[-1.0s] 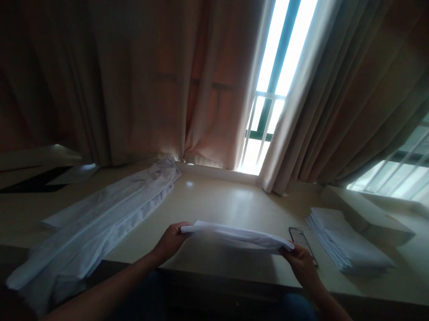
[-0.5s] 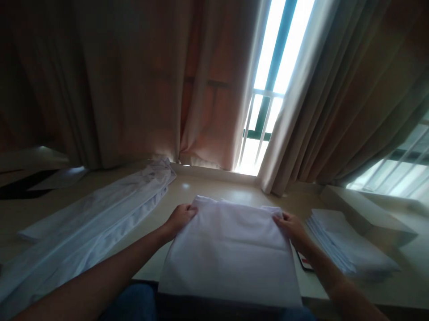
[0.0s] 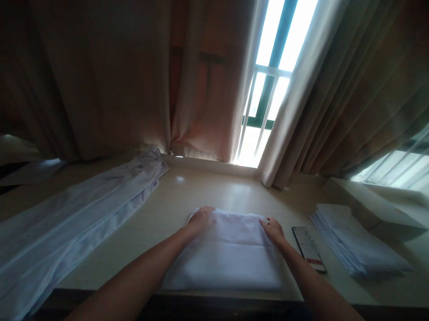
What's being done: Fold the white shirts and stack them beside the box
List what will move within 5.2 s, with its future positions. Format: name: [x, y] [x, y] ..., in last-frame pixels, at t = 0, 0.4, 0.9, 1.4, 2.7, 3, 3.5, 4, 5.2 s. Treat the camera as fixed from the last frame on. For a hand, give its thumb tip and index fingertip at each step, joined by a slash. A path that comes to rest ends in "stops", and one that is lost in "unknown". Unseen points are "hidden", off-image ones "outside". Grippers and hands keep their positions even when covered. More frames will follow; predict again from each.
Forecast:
folded white shirt: [228, 252] [230, 253] [231, 253] [231, 250] [225, 245] [229, 248] [223, 249] [226, 246] [225, 244]
left hand: [215, 220]/[217, 211] [226, 214]/[227, 213] [225, 213]/[226, 213] [229, 210]/[228, 210] [216, 208]/[214, 208] [208, 209]/[202, 213] [206, 210]/[202, 209] [234, 228]/[229, 213] [212, 219]/[207, 206]
right hand: [262, 220]/[266, 219] [262, 214]/[261, 215] [263, 214]/[263, 217] [264, 209]/[265, 214] [261, 214]/[262, 215] [263, 214]/[262, 216] [242, 218]/[245, 210] [241, 219]/[247, 210] unknown

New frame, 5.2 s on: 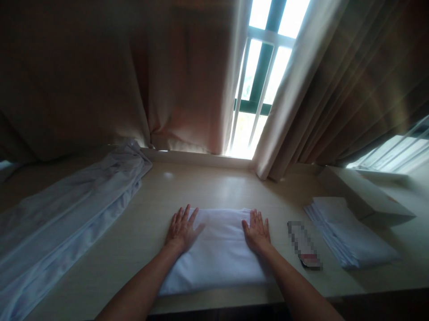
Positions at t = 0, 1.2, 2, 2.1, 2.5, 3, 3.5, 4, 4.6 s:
left hand: [203, 224]/[197, 209] [242, 260]/[239, 234] [204, 257]/[207, 236] [205, 257]/[208, 237] unknown

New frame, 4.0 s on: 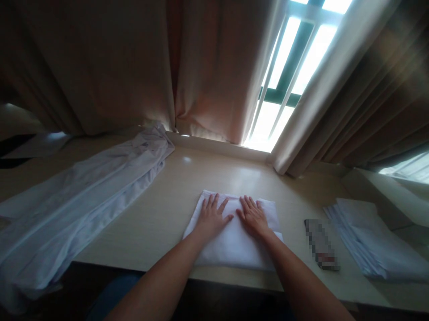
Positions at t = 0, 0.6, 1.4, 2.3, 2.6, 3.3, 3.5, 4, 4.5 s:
folded white shirt: [235, 231] [235, 234] [240, 246] [235, 240] stops
left hand: [233, 217]/[228, 199] [241, 249]/[242, 222] [244, 272]/[242, 240] [243, 224]/[240, 205] [244, 224]/[240, 206] [245, 227]/[240, 208] unknown
right hand: [240, 211]/[243, 199] [247, 239]/[253, 219] [277, 235]/[279, 241] [272, 237]/[269, 234] stops

